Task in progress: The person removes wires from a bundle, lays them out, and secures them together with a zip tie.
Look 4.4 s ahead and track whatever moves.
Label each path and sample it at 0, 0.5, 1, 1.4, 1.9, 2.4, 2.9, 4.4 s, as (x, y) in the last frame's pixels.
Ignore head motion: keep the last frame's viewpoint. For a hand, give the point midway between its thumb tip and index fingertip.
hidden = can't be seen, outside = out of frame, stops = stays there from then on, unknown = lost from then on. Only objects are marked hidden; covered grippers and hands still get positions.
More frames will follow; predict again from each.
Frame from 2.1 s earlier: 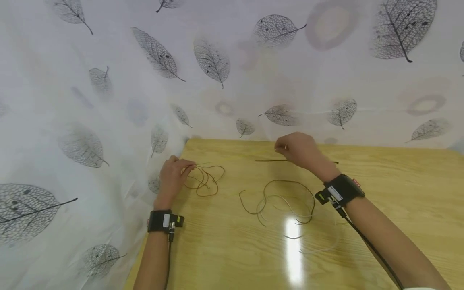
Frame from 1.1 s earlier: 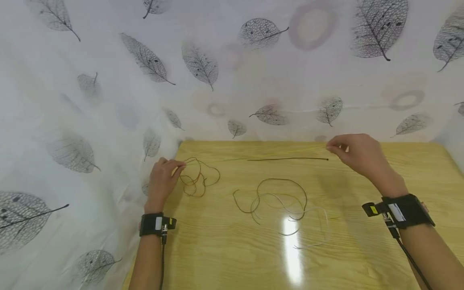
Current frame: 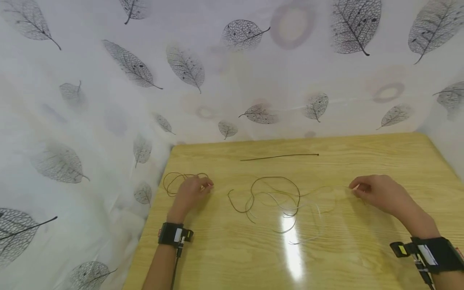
black wire: (181, 181) (181, 181) (181, 181) (181, 181) (190, 182) (192, 175) (181, 186) (219, 163)
left hand: (211, 187) (218, 192) (217, 190) (195, 183) (188, 174) (204, 184) (194, 168) (192, 171)
right hand: (351, 191) (342, 201) (344, 192) (336, 184) (281, 167) (228, 179) (195, 183) (280, 153)

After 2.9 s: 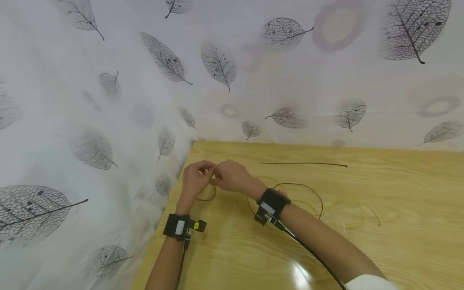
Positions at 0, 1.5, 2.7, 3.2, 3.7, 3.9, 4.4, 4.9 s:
black wire: (210, 187) (248, 166) (301, 207) (299, 208) (295, 213) (291, 220) stops
red wire: (209, 183) (209, 183) (209, 183) (209, 183) (209, 183) (209, 183) (213, 185) (200, 176)
left hand: (217, 167) (215, 170) (240, 193) (243, 194) (243, 193) (238, 190) (208, 179) (214, 197)
right hand: (218, 183) (310, 160) (381, 218) (369, 211) (358, 203) (355, 201) (333, 189) (269, 177)

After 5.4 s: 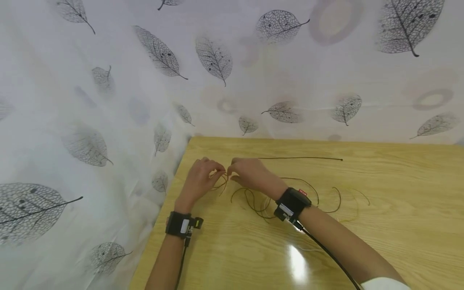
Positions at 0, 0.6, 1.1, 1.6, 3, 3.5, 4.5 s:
red wire: (223, 177) (223, 169) (247, 161) (288, 166) (296, 207) (296, 217) (296, 217)
left hand: (223, 173) (221, 166) (219, 168) (222, 170) (238, 188) (239, 186) (250, 177)
right hand: (230, 177) (244, 160) (304, 151) (356, 166) (356, 207) (345, 172) (343, 163)

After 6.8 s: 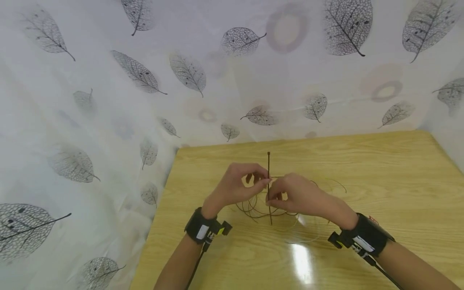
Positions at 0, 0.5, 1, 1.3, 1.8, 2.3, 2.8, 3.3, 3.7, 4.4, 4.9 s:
black zip tie: (269, 188) (267, 195) (269, 207) (271, 205) (271, 202) (271, 193) (270, 192) (270, 192) (270, 196) stops
bundle of colored wires: (265, 205) (265, 205) (265, 205) (265, 205) (277, 201) (279, 195) (274, 192) stops
left hand: (268, 182) (266, 183) (268, 203) (269, 204) (266, 195) (266, 190) (266, 186) (264, 193) (265, 197) (267, 189) (268, 189)

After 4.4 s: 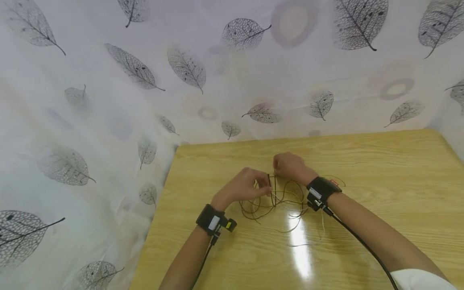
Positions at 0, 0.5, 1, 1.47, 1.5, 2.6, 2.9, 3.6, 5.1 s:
black zip tie: (274, 197) (274, 198) (275, 192) (276, 190) (276, 190) (276, 188) (275, 188) (273, 188) (276, 184)
left hand: (270, 192) (271, 191) (271, 187) (272, 185) (272, 185) (275, 179) (274, 180) (272, 181) (275, 177)

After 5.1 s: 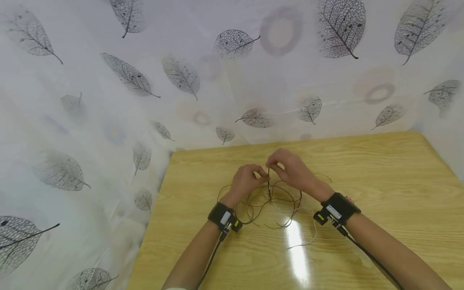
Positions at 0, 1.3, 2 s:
black zip tie: (269, 185) (276, 163) (276, 164)
left hand: (268, 179) (272, 191) (271, 194)
right hand: (269, 166) (283, 137) (282, 134)

